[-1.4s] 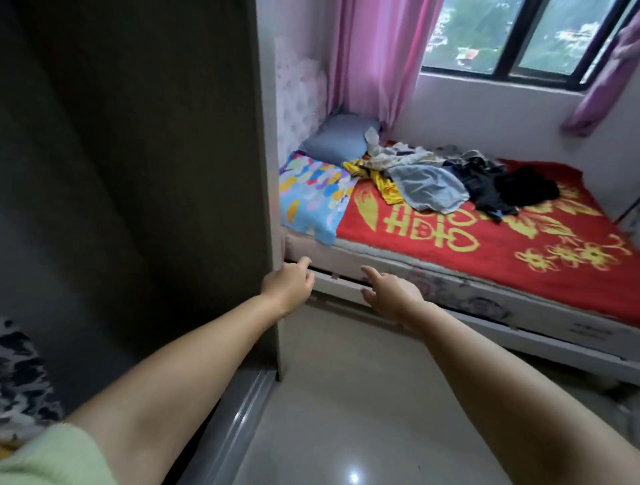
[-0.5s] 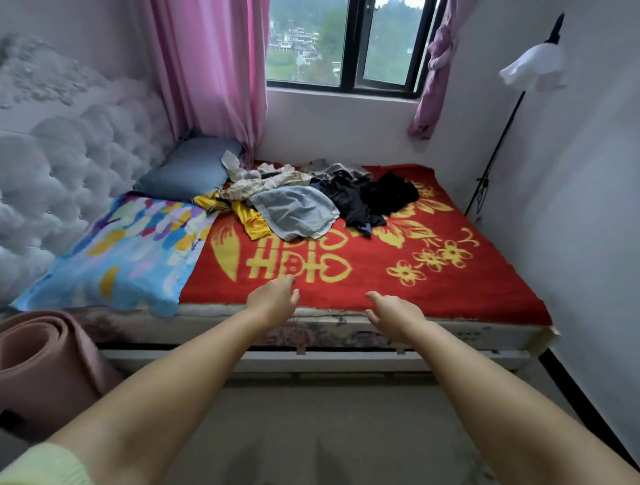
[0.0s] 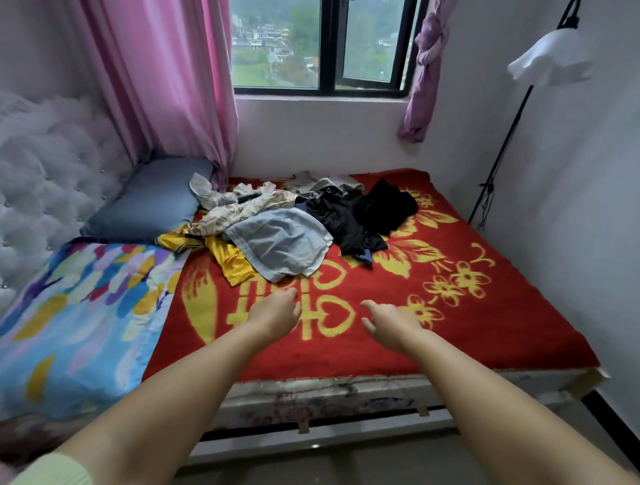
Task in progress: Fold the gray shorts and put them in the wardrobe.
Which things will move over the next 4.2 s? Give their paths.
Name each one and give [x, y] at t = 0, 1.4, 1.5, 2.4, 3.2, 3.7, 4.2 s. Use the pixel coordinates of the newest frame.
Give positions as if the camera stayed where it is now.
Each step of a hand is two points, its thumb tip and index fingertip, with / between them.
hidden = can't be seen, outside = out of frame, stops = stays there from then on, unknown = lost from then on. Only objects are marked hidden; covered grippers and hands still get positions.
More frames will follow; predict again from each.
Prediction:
gray-blue denim garment: [279, 242] [279, 242] [279, 242] [280, 225] [306, 220] [344, 221] [333, 219]
left hand: [298, 298]/[292, 298] [313, 263]/[311, 255] [315, 264]/[311, 253] [290, 231]/[290, 233] [271, 150]/[270, 160] [353, 203]/[344, 192] [330, 162]/[333, 169]
right hand: [364, 316]/[363, 300] [331, 278]/[329, 270] [331, 280]/[330, 271] [328, 267]/[331, 255] [340, 180]/[344, 184] [328, 155]/[329, 150] [335, 131]/[332, 135]

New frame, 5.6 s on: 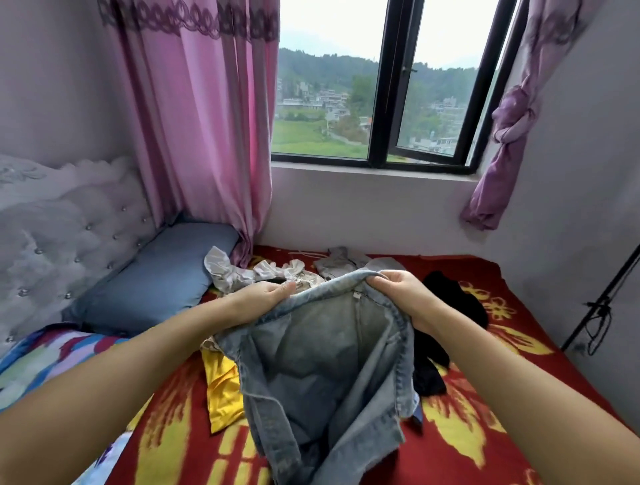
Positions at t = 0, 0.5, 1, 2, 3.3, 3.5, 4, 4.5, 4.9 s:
gray-blue denim garment: [322, 375] [362, 354] [357, 337] [380, 305] [365, 328] [379, 324] [366, 335] [362, 255] [353, 377]
left hand: [300, 279]/[298, 300] [320, 294]/[315, 268] [289, 242]/[299, 231] [291, 178]/[287, 182] [366, 225]/[366, 144] [352, 244]/[362, 225] [355, 242]/[353, 238] [330, 169]/[334, 165] [328, 417]/[331, 407]
right hand: [365, 279]/[359, 286] [360, 256]/[358, 259] [440, 254]/[418, 238] [448, 179]/[454, 175] [390, 225]/[366, 211] [397, 234]/[377, 229] [445, 291]/[443, 287] [436, 197]/[426, 208] [426, 405]/[424, 415]

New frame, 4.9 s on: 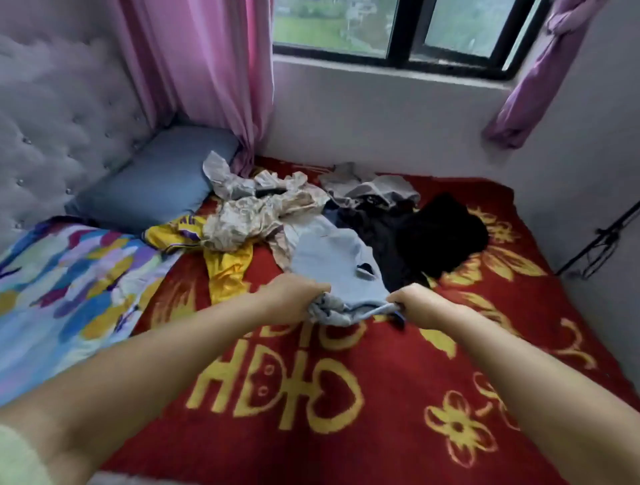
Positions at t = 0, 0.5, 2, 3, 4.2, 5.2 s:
gray-blue denim garment: [338, 275] [331, 394] [329, 356] [325, 377] [324, 376] [325, 381]
left hand: [311, 307]/[314, 299] outside [292, 442]/[313, 408] [291, 338]/[282, 341] [277, 367]/[274, 382] [287, 342]/[281, 351]
right hand: [407, 305]/[403, 312] outside [372, 454]/[346, 416] [358, 341]/[372, 337] [371, 380]/[376, 392] [362, 352]/[368, 361]

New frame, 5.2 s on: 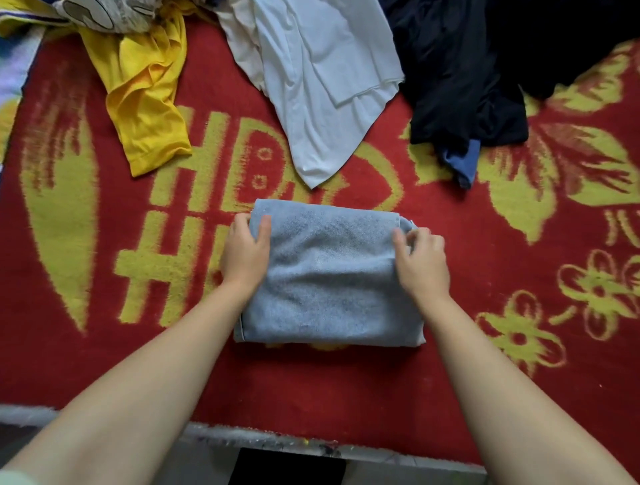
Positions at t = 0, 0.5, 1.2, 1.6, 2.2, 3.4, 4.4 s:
gray-blue denim garment: [331, 275] [330, 272] [332, 270] [333, 258] outside outside outside
left hand: [264, 214]/[257, 226] [297, 226]/[284, 193] [287, 358]/[307, 299] [280, 295]/[309, 262] outside unknown
right hand: [396, 232]/[402, 241] [350, 237]/[353, 211] [374, 353]/[351, 303] [368, 295]/[349, 264] outside/[183, 477] unknown

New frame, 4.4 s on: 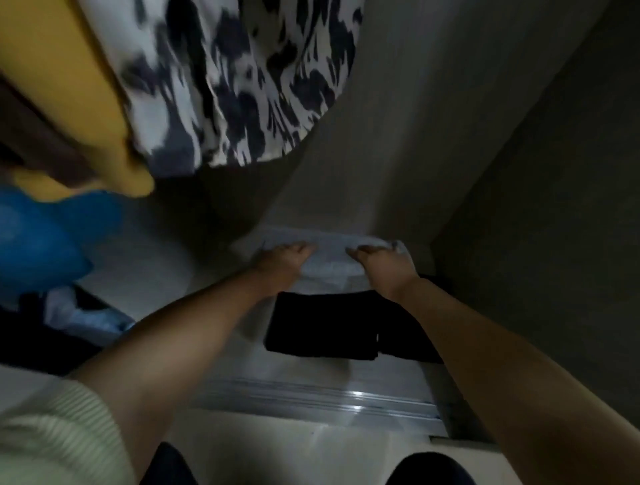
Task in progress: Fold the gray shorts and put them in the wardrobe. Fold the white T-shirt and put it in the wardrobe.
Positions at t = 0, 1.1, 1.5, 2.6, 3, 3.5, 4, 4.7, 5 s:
gray-blue denim garment: [330, 258] [329, 308] [328, 307] [337, 342] hidden hidden hidden hidden hidden
left hand: [297, 264]/[316, 240] [328, 322]/[327, 295] [326, 321]/[326, 295] outside/[543, 137] unknown
right hand: [363, 272]/[347, 246] [342, 308]/[349, 287] [342, 307]/[349, 288] outside unknown

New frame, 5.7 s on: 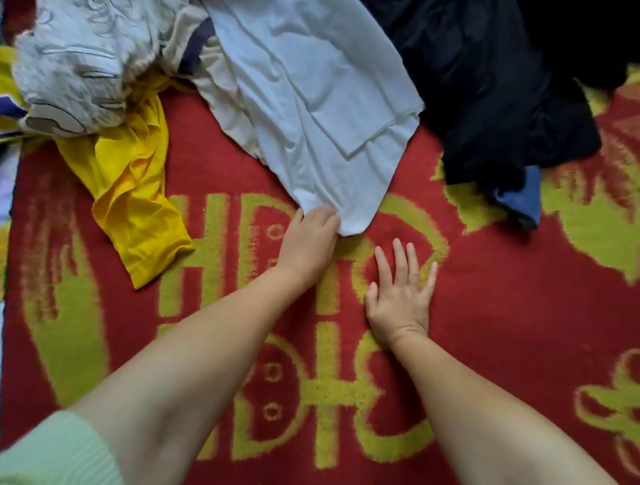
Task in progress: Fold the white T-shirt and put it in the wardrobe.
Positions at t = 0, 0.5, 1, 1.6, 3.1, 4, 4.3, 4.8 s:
white T-shirt: [320, 110] [250, 108] [410, 259] hidden [85, 416] hidden hidden hidden
left hand: [333, 227]/[332, 223] [237, 192]/[240, 217] unknown
right hand: [373, 284]/[380, 249] [365, 284]/[390, 223] unknown

